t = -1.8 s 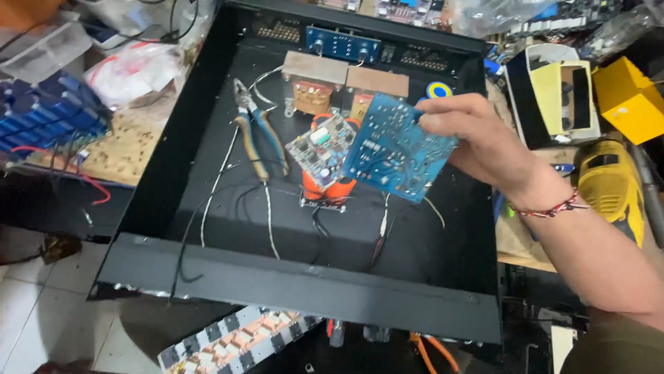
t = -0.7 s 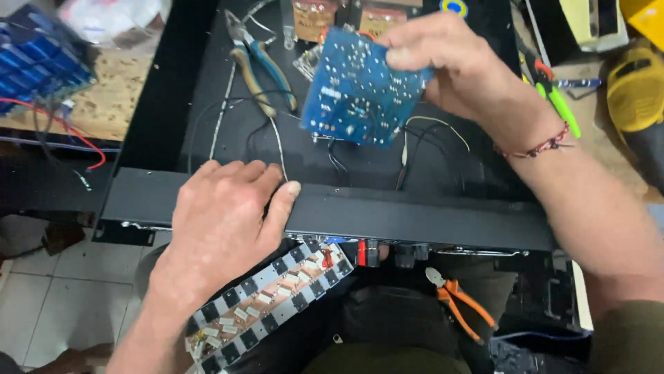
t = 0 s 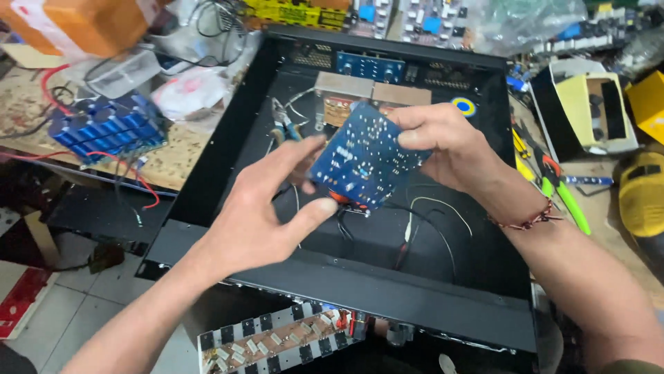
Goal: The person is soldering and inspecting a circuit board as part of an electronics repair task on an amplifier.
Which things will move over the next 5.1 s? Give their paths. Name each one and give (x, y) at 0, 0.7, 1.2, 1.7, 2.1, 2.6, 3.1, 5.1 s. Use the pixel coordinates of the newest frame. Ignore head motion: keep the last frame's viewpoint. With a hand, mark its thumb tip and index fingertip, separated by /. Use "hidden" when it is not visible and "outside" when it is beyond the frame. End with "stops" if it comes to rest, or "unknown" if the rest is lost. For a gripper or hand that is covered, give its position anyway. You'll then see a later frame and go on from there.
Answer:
blue circuit board: (368, 156) (320, 126) (327, 136) (346, 162) (344, 159) (328, 167) (312, 160) (519, 157)
left hand: (332, 201)/(328, 140) (286, 146)/(282, 113) (293, 154)/(280, 112) (341, 168)/(361, 157) (329, 148)/(356, 143) (295, 142)/(335, 140) (280, 138)/(337, 123) (503, 97)/(560, 112)
right hand: (400, 143)/(372, 150) (362, 177)/(354, 106) (364, 187)/(377, 104) (350, 197)/(361, 131) (361, 191)/(359, 134) (365, 187)/(359, 152) (378, 171)/(360, 156) unknown

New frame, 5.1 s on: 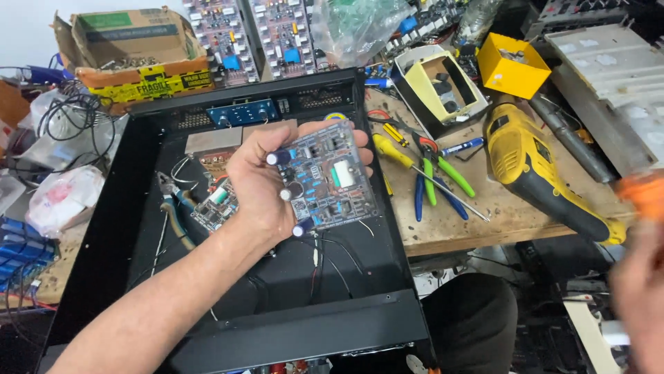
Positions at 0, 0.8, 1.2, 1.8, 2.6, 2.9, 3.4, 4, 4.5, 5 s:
blue circuit board: (326, 177) (356, 180) (409, 211) (392, 204) (390, 228) (391, 233) stops
orange-handled soldering iron: hidden (465, 266) (476, 268) (462, 278) (460, 276) (464, 271) (447, 280) (565, 136) (499, 49) hidden
left hand: (288, 133)/(345, 127) (317, 166)/(367, 132) (399, 227)/(430, 182) (367, 205)/(403, 179) (358, 243)/(403, 213) (374, 263)/(408, 216) (385, 280)/(393, 203) (391, 243)/(405, 194) (315, 317)/(336, 279) (299, 279)/(316, 260)

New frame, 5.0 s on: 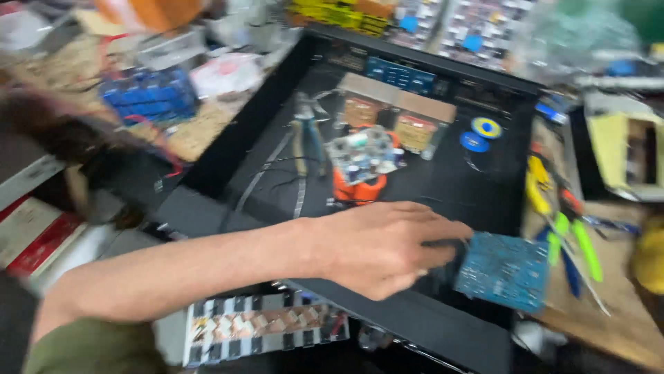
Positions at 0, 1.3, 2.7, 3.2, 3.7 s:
orange-handled soldering iron: hidden outside outside (560, 119) (400, 119)
yellow plastic bin of screws: hidden (416, 91) (531, 206) hidden hidden
pale yellow and black cardboard box: (628, 154) (628, 154) (628, 154) (506, 160) (362, 168)
left hand: (428, 265)/(445, 257) (382, 108)/(398, 95) (582, 193)/(569, 181) unknown
right hand: (623, 155)/(629, 118) (627, 183)/(653, 165) outside unknown

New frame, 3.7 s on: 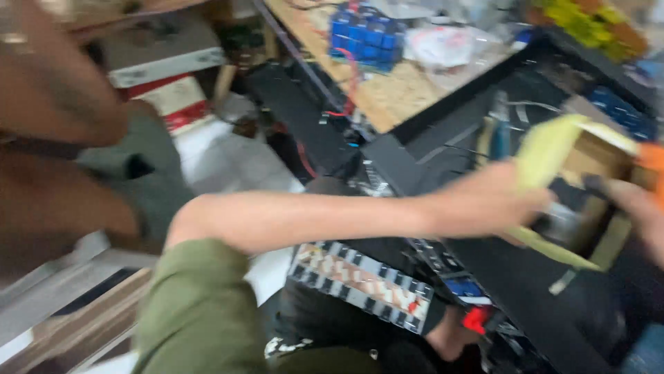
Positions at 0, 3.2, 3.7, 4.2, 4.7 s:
blue circuit board: outside outside outside outside (649, 355)
orange-handled soldering iron: (652, 164) hidden outside outside outside
left hand: (545, 202)/(539, 207) (202, 52)/(201, 55) unknown

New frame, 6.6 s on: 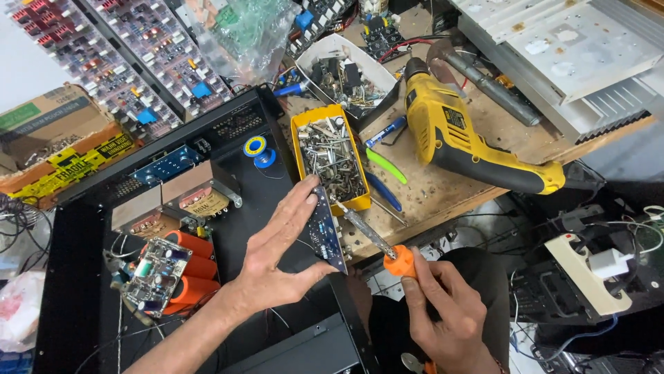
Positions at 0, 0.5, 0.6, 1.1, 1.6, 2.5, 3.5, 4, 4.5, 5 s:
orange-handled soldering iron: (399, 261) (397, 257) (399, 259) (399, 260) (397, 257) (389, 251) (393, 250) (409, 231) (455, 226) (400, 250)
right hand: (406, 284)/(416, 253) (400, 276)/(412, 256) (402, 277)/(413, 258) (402, 279)/(415, 261) (400, 277)/(412, 259) (394, 278)/(405, 248) (397, 273)/(410, 250) (411, 253)/(427, 232) (460, 240)/(465, 226) (406, 274)/(416, 247)

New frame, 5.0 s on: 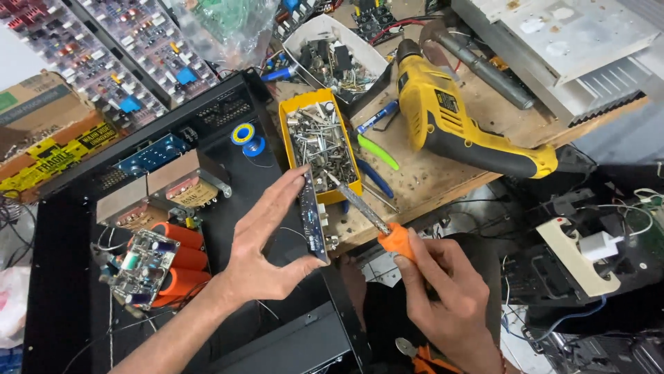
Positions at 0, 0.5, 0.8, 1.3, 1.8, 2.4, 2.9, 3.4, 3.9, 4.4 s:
orange-handled soldering iron: (394, 238) (393, 246) (393, 249) (407, 236) (396, 251) (397, 254) (404, 247) (394, 253) (494, 224) (392, 246)
right hand: (401, 262)/(411, 234) (403, 273)/(412, 244) (402, 277)/(413, 248) (410, 260)/(423, 237) (405, 274)/(416, 250) (404, 278)/(417, 254) (408, 269)/(420, 246) (405, 276)/(414, 250) (474, 242)/(466, 249) (404, 270)/(410, 241)

